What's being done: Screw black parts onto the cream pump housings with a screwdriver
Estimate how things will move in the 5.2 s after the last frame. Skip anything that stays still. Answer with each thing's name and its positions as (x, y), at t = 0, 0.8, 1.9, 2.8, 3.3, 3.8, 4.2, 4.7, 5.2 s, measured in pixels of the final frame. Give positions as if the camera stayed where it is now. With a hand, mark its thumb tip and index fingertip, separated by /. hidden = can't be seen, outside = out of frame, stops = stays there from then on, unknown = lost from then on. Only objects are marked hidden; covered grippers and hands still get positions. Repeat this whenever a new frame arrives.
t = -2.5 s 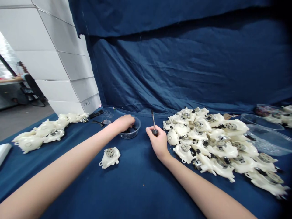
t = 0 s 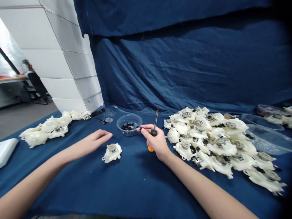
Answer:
orange and black screwdriver: (154, 131) (154, 133) (148, 139) (142, 150) (149, 141) (146, 146) (146, 146) (146, 145) (149, 144)
cream pump housing: (112, 152) (123, 142) (127, 144) (126, 151) (119, 142) (119, 142) (120, 141) stops
small black part with screw: (139, 129) hidden (137, 139) (128, 132) (123, 129) (121, 130) (122, 131) stops
left hand: (113, 134)/(113, 136) (126, 144)/(130, 133) (137, 154)/(134, 139) (133, 144)/(133, 150) (122, 129)/(126, 134) (122, 129)/(125, 133) (122, 129)/(125, 133) (121, 131)/(125, 134) (128, 137)/(128, 129)
right hand: (142, 129)/(141, 128) (139, 134)/(139, 132) (137, 141)/(136, 137) (136, 146)/(129, 144) (150, 145)/(145, 138) (150, 150)/(142, 142) (149, 151)/(143, 142) (149, 150)/(143, 141) (151, 148)/(150, 142)

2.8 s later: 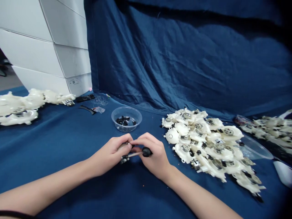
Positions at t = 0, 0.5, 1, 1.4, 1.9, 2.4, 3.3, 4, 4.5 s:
orange and black screwdriver: (145, 152) (151, 142) (149, 147) (148, 147) (149, 146) (152, 145) stops
cream pump housing: (125, 153) (117, 141) (117, 140) (118, 140) (119, 139) (119, 137) (119, 138) stops
small black part with screw: (128, 129) (123, 124) (120, 126) (120, 126) (120, 127) (121, 129) (122, 131) stops
left hand: (135, 144)/(132, 151) (122, 124)/(126, 131) (122, 125)/(124, 129) (122, 125)/(124, 130) (120, 126)/(123, 131) (130, 135)/(128, 124) (131, 136)/(131, 129) stops
right hand: (137, 147)/(130, 144) (153, 147)/(147, 137) (152, 151)/(145, 143) (152, 153)/(145, 142) (152, 153)/(146, 141) (154, 150)/(154, 143) (154, 148)/(153, 143) (154, 149)/(155, 143) (154, 149)/(152, 141)

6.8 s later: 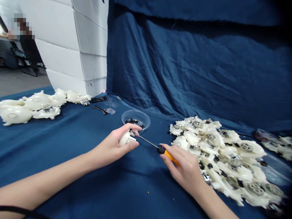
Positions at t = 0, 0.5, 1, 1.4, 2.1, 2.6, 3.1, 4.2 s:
orange and black screwdriver: (160, 149) (161, 157) (161, 153) (159, 155) (159, 161) (158, 154) (158, 155) (176, 146)
cream pump housing: (127, 138) (127, 141) (129, 141) (129, 139) (128, 143) (128, 140) (127, 138) (132, 146)
small black part with screw: (132, 133) (133, 137) (133, 136) (133, 135) (133, 140) (132, 135) (131, 133) (137, 133)
left hand: (141, 141)/(141, 130) (138, 147)/(142, 134) (140, 146)/(141, 136) (140, 144)/(140, 134) (136, 148)/(143, 137) (139, 145)/(140, 135) (136, 144)/(139, 130) (139, 138)/(141, 132)
right hand: (164, 156)/(161, 146) (164, 153)/(159, 164) (165, 158)/(161, 148) (160, 156)/(157, 161) (161, 153)/(153, 172) (162, 159)/(158, 152) (159, 160)/(157, 160) (167, 151)/(168, 151)

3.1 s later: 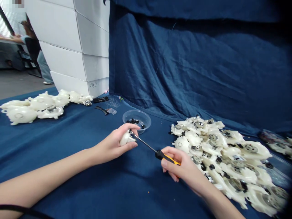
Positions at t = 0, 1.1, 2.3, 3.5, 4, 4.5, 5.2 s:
orange and black screwdriver: (159, 155) (176, 146) (158, 149) (159, 157) (162, 161) (161, 151) (162, 161)
cream pump housing: (127, 138) (132, 146) (125, 162) (124, 166) (126, 163) (123, 182) (126, 166)
small black part with screw: (131, 133) (137, 133) (140, 152) (139, 158) (139, 154) (141, 174) (139, 153)
left hand: (137, 144)/(140, 129) (139, 137)/(141, 132) (137, 145)/(132, 150) (141, 146)/(130, 151) (138, 141)/(128, 147) (144, 161)/(131, 164) (136, 143)/(127, 152)
right hand: (159, 160)/(158, 160) (167, 151)/(168, 151) (136, 156)/(141, 155) (137, 163)/(140, 159) (138, 160)/(140, 157) (146, 150)/(141, 149) (141, 155)/(140, 154)

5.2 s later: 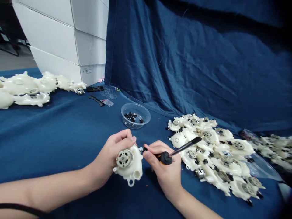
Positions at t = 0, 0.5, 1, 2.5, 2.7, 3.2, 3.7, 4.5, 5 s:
orange and black screwdriver: (167, 158) (163, 163) (161, 146) (164, 155) (163, 154) (168, 160) (167, 161) (163, 159) (257, 184)
cream pump housing: (129, 163) (128, 162) (134, 206) (127, 172) (127, 169) (127, 165) (126, 174) (127, 170) (202, 168)
small black part with screw: (142, 149) (139, 148) (156, 205) (143, 158) (142, 154) (142, 153) (143, 162) (143, 160) hidden
left hand: (140, 138)/(128, 147) (135, 137)/(126, 148) (156, 172)/(139, 178) (143, 145)/(131, 152) (139, 143)/(131, 149) (139, 141)/(129, 150) (142, 145)/(126, 154) (142, 145)/(128, 152) (142, 131)/(137, 139)
right hand: (144, 151)/(143, 150) (142, 154)/(139, 158) (145, 144)/(144, 150) (145, 155)/(142, 154) (145, 154)/(142, 152) (143, 156)/(146, 157) (143, 164)/(141, 159) (138, 167)/(138, 155) (220, 169)/(218, 165)

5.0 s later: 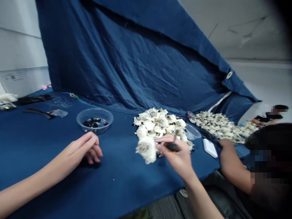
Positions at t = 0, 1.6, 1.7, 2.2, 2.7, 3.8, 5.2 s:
orange and black screwdriver: (172, 146) hidden (153, 145) (132, 140) (131, 138) (131, 135) (139, 134)
cream pump housing: outside outside outside outside (50, 145) (101, 156) (101, 156)
left hand: (99, 137)/(97, 146) (49, 111)/(47, 118) (25, 114)/(10, 117) outside (52, 152)/(58, 128) (99, 122)/(97, 118) (130, 134)/(124, 131)

